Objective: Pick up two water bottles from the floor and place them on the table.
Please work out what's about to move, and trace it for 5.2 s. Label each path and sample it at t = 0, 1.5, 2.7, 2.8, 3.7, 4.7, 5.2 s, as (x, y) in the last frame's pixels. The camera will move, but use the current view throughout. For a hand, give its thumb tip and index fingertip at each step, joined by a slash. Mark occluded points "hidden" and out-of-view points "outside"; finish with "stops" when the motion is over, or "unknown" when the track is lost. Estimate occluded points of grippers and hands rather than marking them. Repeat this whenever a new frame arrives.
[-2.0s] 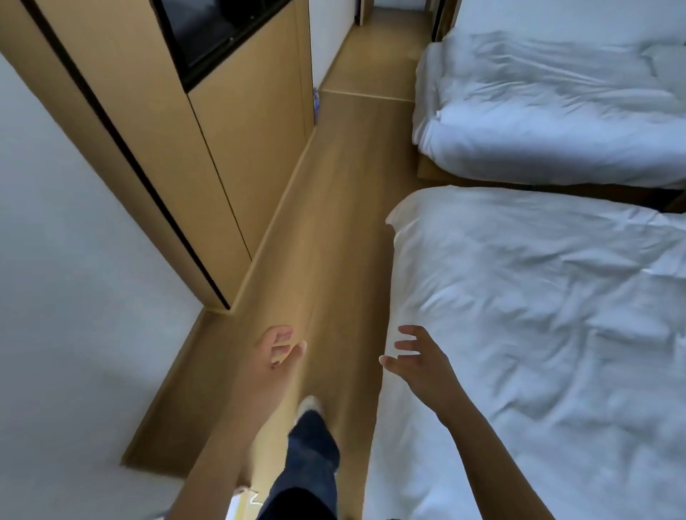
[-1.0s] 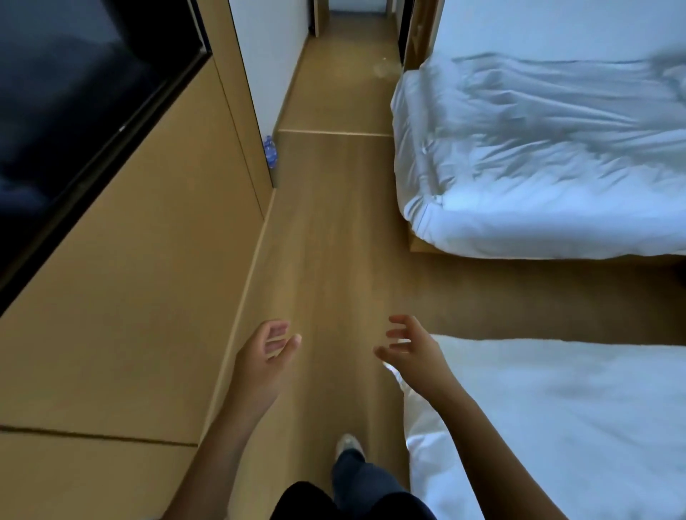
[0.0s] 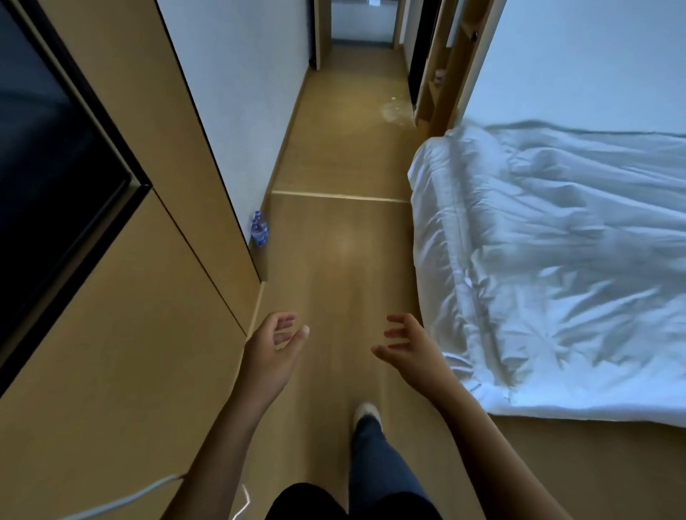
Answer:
clear water bottle with blue cap and label: (258, 233) (258, 233) (258, 233) (258, 233) (257, 234) (258, 190) (252, 140)
clear water bottle with blue cap and label: (262, 225) (262, 225) (262, 225) (262, 225) (260, 222) (259, 177) (248, 125)
left hand: (304, 325)/(298, 313) (257, 82)/(253, 81) (255, 177)/(253, 178) (257, 188)/(255, 190) (264, 226)/(253, 228) (261, 177)/(251, 183) (251, 122)/(241, 131)
right hand: (372, 344)/(385, 316) (280, 79)/(279, 75) (264, 159)/(259, 158) (265, 171)/(260, 171) (264, 227)/(258, 223) (264, 178)/(253, 177) (257, 125)/(238, 122)

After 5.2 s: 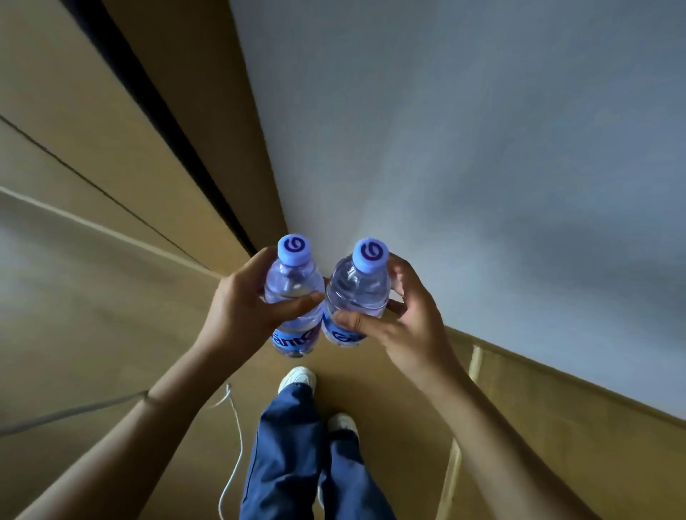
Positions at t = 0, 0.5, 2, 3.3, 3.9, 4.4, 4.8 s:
clear water bottle with blue cap and label: (357, 293) outside hidden hidden hidden hidden hidden
right hand: (338, 319)/(360, 261) outside outside outside outside unknown

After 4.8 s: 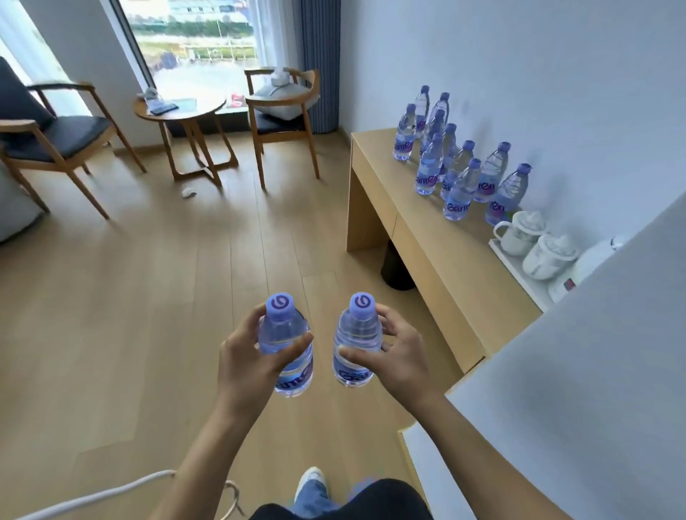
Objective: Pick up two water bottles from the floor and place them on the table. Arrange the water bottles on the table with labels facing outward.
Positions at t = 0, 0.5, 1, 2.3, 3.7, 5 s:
clear water bottle with blue cap and label: (285, 345) (333, 184) (384, 124) (411, 140) (405, 87) (405, 87)
clear water bottle with blue cap and label: (357, 340) (375, 182) (417, 124) (431, 150) (428, 109) (428, 109)
clear water bottle with blue cap and label: (462, 191) (462, 191) (462, 191) (462, 191) (475, 160) outside
left hand: (310, 340)/(291, 312) (349, 183)/(338, 165) (396, 131)/(388, 116) (415, 155)/(414, 141) (450, 109)/(457, 103) outside
right hand: (340, 350)/(362, 309) (363, 196)/(380, 175) (405, 144)/(425, 129) (422, 173)/(442, 173) (479, 134)/(484, 133) outside

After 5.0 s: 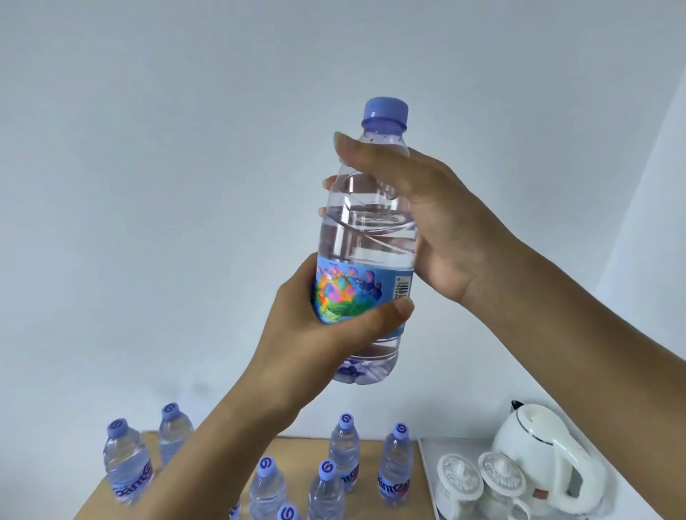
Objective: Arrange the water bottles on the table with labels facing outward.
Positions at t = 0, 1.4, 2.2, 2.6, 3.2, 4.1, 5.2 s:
clear water bottle with blue cap and label: (368, 242) (386, 276) (331, 284) (313, 279) (254, 283) (136, 304) (110, 350)
left hand: (402, 319)/(379, 274) (441, 371)/(408, 317) (383, 396)/(351, 338) (369, 389)/(324, 329) (293, 395)/(289, 348) (155, 378)/(161, 344) (118, 393)/(121, 371)
right hand: (337, 147)/(345, 168) (361, 195)/(348, 200) (299, 206)/(288, 210) (282, 219)/(280, 215) (223, 214)/(228, 220) (114, 261)/(121, 264) (102, 330)/(111, 329)

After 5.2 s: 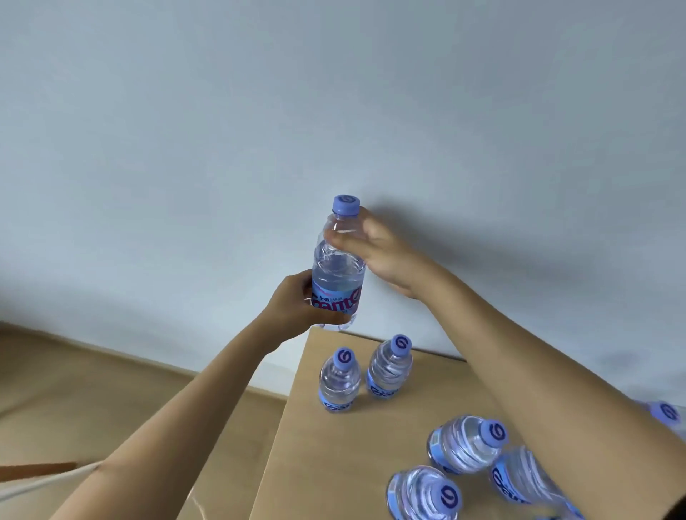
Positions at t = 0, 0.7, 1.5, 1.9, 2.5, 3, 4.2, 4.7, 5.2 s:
clear water bottle with blue cap and label: (339, 264) (327, 319) (325, 311) (320, 319) stops
clear water bottle with blue cap and label: (339, 381) (339, 381) (339, 381) (337, 380) (343, 361) (375, 260) (414, 244) (416, 231) (427, 240)
left hand: (346, 320)/(338, 286) (333, 358)/(329, 325) (311, 360)/(306, 337) (309, 403)/(320, 361) (342, 422)/(345, 366) (390, 334)/(373, 287) (447, 340)/(430, 282) (446, 315)/(429, 263) (455, 327)/(447, 279)
right hand: (327, 231)/(327, 225) (316, 326)/(325, 306) (323, 300)/(350, 295) (304, 364)/(326, 339) (309, 335)/(319, 333) (354, 153)/(362, 176) (391, 178)/(412, 160) (380, 149)/(420, 136) (404, 175)/(421, 149)

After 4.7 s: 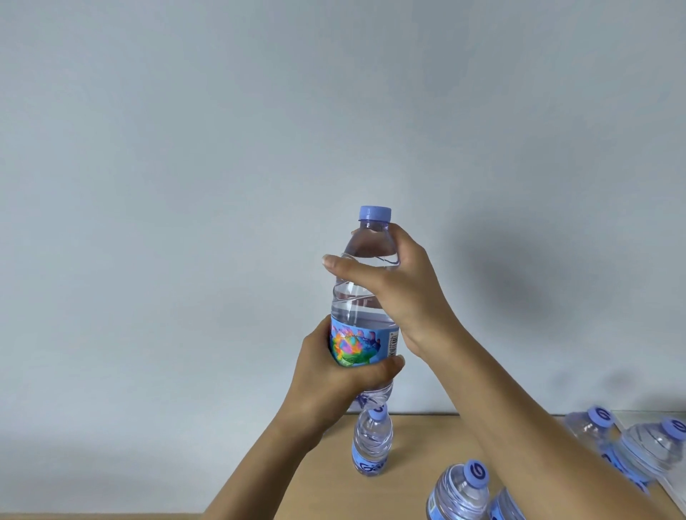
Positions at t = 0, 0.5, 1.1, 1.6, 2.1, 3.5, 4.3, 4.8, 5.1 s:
clear water bottle with blue cap and label: (366, 306) (375, 311) (373, 307) (373, 310) (386, 314) (376, 306) (366, 316) (351, 346) (350, 373)
left hand: (399, 366)/(379, 329) (405, 374)/(394, 339) (411, 367)/(381, 328) (406, 381)/(392, 340) (417, 385)/(398, 344) (407, 384)/(396, 345) (380, 380)/(363, 338) (366, 390)/(349, 358) (362, 402)/(347, 381)
right hand: (327, 258)/(352, 244) (347, 272)/(355, 253) (345, 265)/(365, 248) (352, 263)/(358, 244) (369, 265)/(373, 252) (359, 250)/(366, 247) (365, 276)/(361, 272) (347, 325)/(344, 308) (345, 353)/(346, 338)

